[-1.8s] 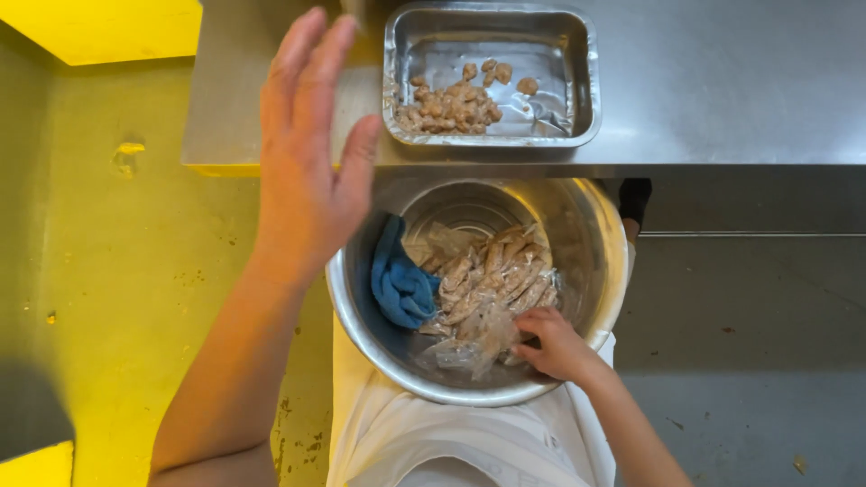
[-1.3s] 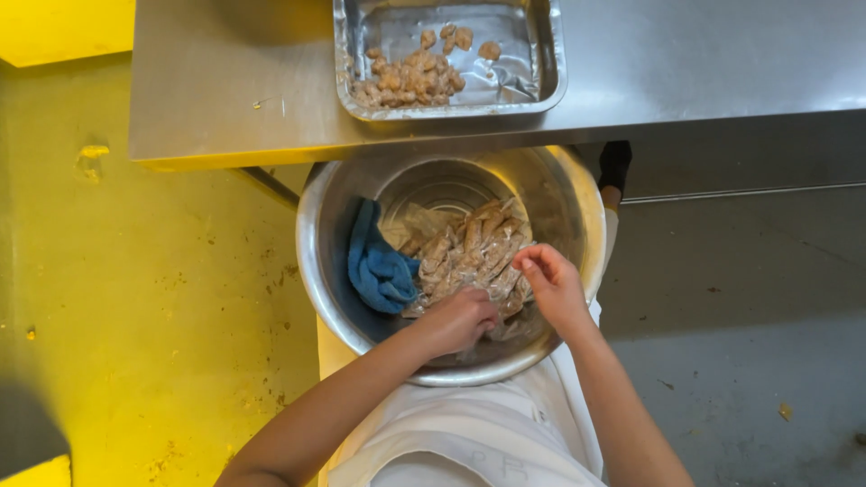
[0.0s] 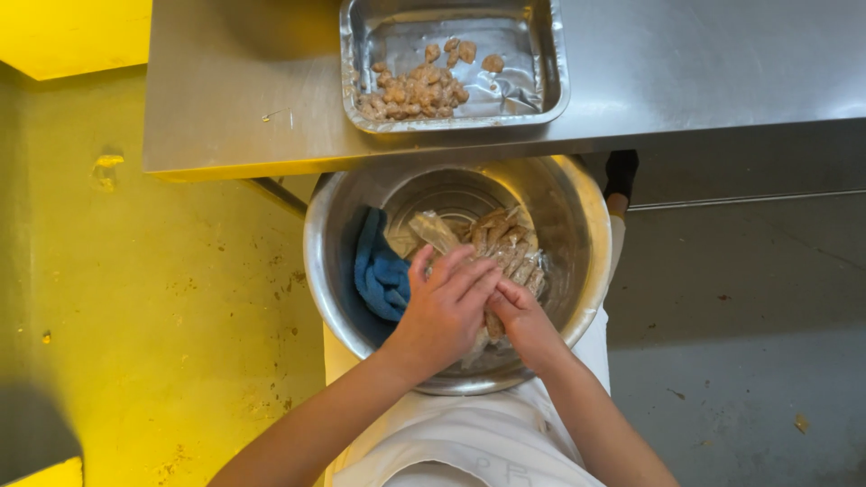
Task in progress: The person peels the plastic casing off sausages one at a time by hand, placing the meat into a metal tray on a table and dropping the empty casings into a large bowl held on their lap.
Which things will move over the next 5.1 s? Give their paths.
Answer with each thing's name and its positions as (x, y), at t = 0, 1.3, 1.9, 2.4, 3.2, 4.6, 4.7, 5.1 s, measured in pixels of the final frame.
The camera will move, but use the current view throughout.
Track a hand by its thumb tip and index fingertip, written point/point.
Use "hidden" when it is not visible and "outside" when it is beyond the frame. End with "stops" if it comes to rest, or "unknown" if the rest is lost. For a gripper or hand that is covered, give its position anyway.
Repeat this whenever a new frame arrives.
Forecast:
blue cloth: (380, 273) (380, 273) (380, 273) (380, 273) (397, 291) (372, 263) stops
sausage in plastic casing: (440, 237) (452, 242) (465, 273) (463, 324) (471, 306) hidden hidden hidden
sausage in plastic casing: hidden hidden hidden hidden hidden (506, 263) (497, 258) (490, 293)
left hand: (489, 293)/(500, 274) (462, 261)/(473, 276) (470, 296)/(469, 290) (462, 330)/(461, 322) (401, 250)/(401, 243) (480, 310)/(482, 308) (476, 266)/(487, 271) (497, 237)/(507, 249)
right hand: (481, 279)/(468, 290) (485, 232)/(479, 231) (479, 292)/(474, 289) (467, 326)/(469, 315) (472, 285)/(463, 285) (526, 267)/(529, 238) (533, 267)/(538, 236) (504, 268)/(494, 264)

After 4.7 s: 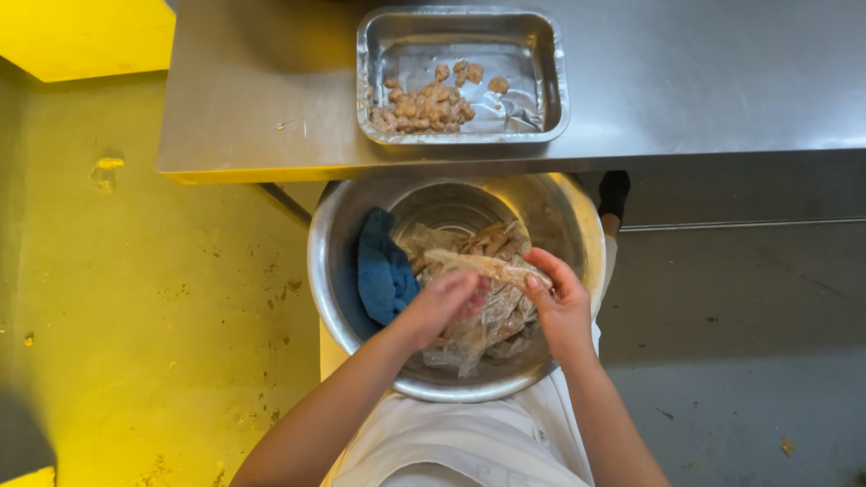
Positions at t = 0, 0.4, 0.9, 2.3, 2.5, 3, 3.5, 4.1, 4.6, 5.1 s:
blue cloth: (383, 271) (383, 271) (383, 271) (383, 271) (383, 271) (383, 271) (383, 271) (383, 252) (426, 276) (395, 255)
sausage in plastic casing: (495, 269) (489, 301) (492, 301) (446, 263) (456, 283) (455, 287) (458, 334) (467, 324) (420, 282) (452, 262)
left hand: (475, 276)/(485, 282) (496, 249)/(506, 260) (429, 229)/(427, 201) (466, 285)/(477, 296) (445, 256)/(449, 261) (459, 299)/(461, 295) (456, 338)/(456, 329) (417, 310)/(412, 297) (422, 280)/(421, 283) (438, 291)/(452, 253)
right hand: (530, 278)/(535, 249) (503, 278)/(493, 274) (499, 288)/(489, 302) (475, 252)/(468, 250) (476, 260)/(469, 260) (467, 299)/(464, 295) (459, 332)/(461, 323) (466, 299)/(455, 301) (430, 303)/(428, 307) (478, 267)/(467, 251)

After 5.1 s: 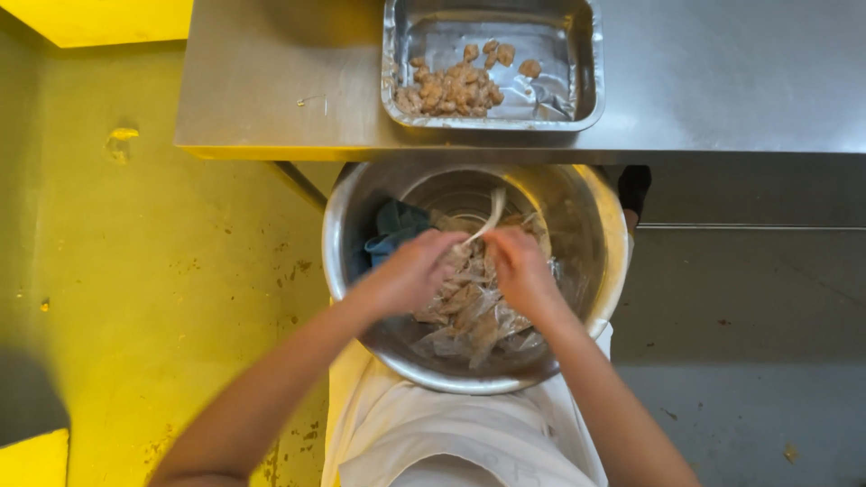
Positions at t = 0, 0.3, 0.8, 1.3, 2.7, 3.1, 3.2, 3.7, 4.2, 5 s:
sausage in plastic casing: hidden (490, 259) (479, 302) (488, 293) (490, 243) (466, 287) (454, 283) (482, 270) (484, 266) (497, 288)
left hand: (453, 276)/(468, 237) (432, 151)/(445, 106) (453, 185)/(466, 213) (413, 200)/(416, 183) (501, 255)/(511, 272) (470, 248)/(472, 264) (462, 233)/(459, 235) (366, 135)/(374, 116) (390, 169)/(383, 136) (349, 106)/(348, 94)
right hand: (493, 253)/(482, 237) (498, 256)/(496, 248) (487, 265)/(478, 274) (489, 286)/(475, 293) (498, 240)/(491, 245) (481, 265)/(480, 264) (470, 278)/(469, 275) (512, 261)/(508, 260) (509, 260)/(507, 258) (515, 274)/(514, 271)

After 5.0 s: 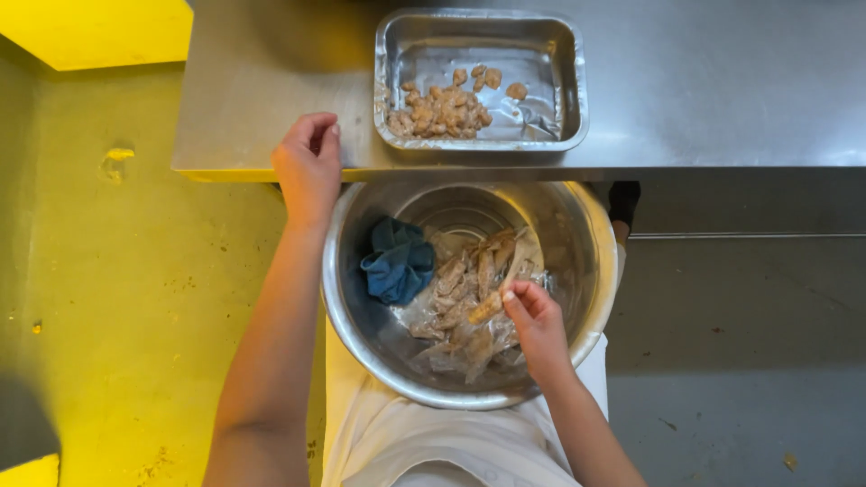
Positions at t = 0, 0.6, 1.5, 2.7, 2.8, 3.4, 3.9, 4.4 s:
blue cloth: (396, 262) (396, 262) (407, 253) (418, 270) (401, 284) stops
sausage in plastic casing: (489, 307) (476, 321) (467, 334) (446, 268) (453, 280) hidden hidden hidden
sausage in plastic casing: hidden hidden hidden hidden hidden hidden (481, 293) (491, 316)
left hand: (340, 134)/(338, 123) (473, 325)/(471, 323) (404, 279)/(406, 278) (442, 289)/(414, 234) (445, 311)/(453, 276) (489, 342)/(483, 342) (493, 252)/(506, 265) (432, 239)/(426, 213)
right hand: (506, 293)/(505, 289) (482, 317)/(479, 305) (466, 313)/(458, 311) (451, 270)/(440, 257) (476, 278)/(462, 264) (508, 297)/(509, 296) (491, 283)/(485, 274) (490, 302)/(479, 309)

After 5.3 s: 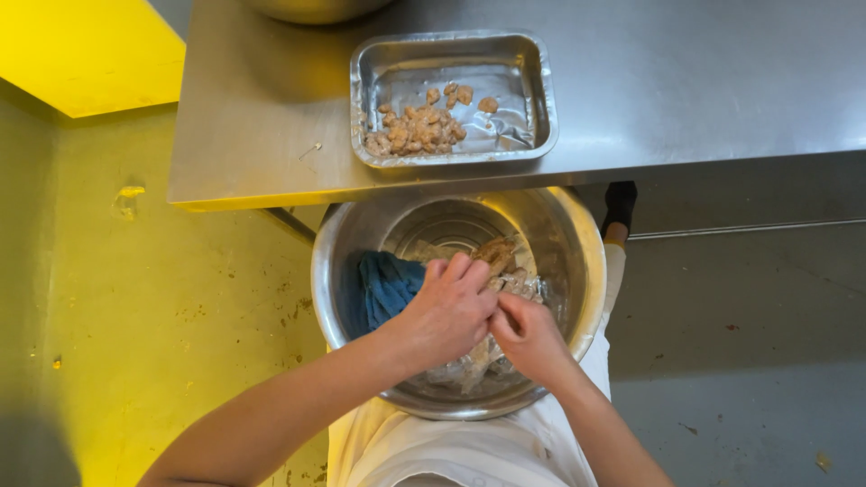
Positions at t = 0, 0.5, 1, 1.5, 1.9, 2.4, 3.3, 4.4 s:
sausage in plastic casing: (492, 300) (562, 283) (459, 278) (464, 301) (468, 267) (478, 283) (465, 322) (442, 309)
left hand: (490, 321)/(482, 310) (378, 178)/(394, 127) (451, 283)/(455, 283) (316, 187)/(297, 150) (427, 248)/(437, 241) (315, 151)/(322, 145) (459, 323)/(456, 319) (447, 312)/(447, 301)
right hand: (496, 312)/(491, 319) (564, 289)/(550, 294) (474, 266)/(471, 264) (493, 293)/(485, 291) (500, 265)/(497, 262) (505, 282)/(504, 278) (472, 325)/(477, 308) (451, 314)/(448, 323)

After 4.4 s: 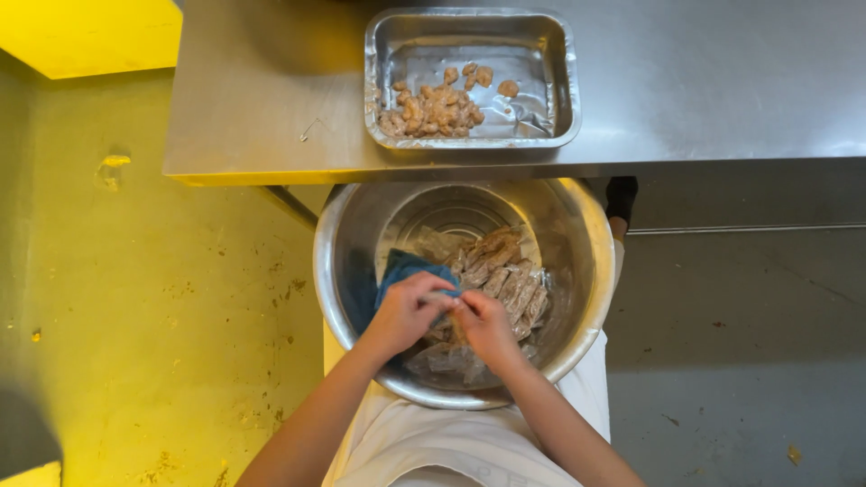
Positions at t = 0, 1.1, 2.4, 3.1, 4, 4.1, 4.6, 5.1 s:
sausage in plastic casing: hidden (494, 222) (482, 293) (533, 286) (468, 301) (467, 319) (462, 331) (468, 330)
left hand: (453, 302)/(454, 290) (451, 262)/(447, 245) (479, 309)/(470, 303) (345, 198)/(374, 145) (466, 313)/(470, 307) (461, 320)/(465, 317) (460, 332)/(461, 324) (442, 268)/(442, 255)
right hand: (454, 303)/(450, 312) (498, 226)/(497, 223) (485, 313)/(481, 318) (535, 296)/(530, 295) (476, 311)/(472, 309) (471, 320)/(468, 318) (462, 331)/(465, 319) (468, 309)/(458, 307)

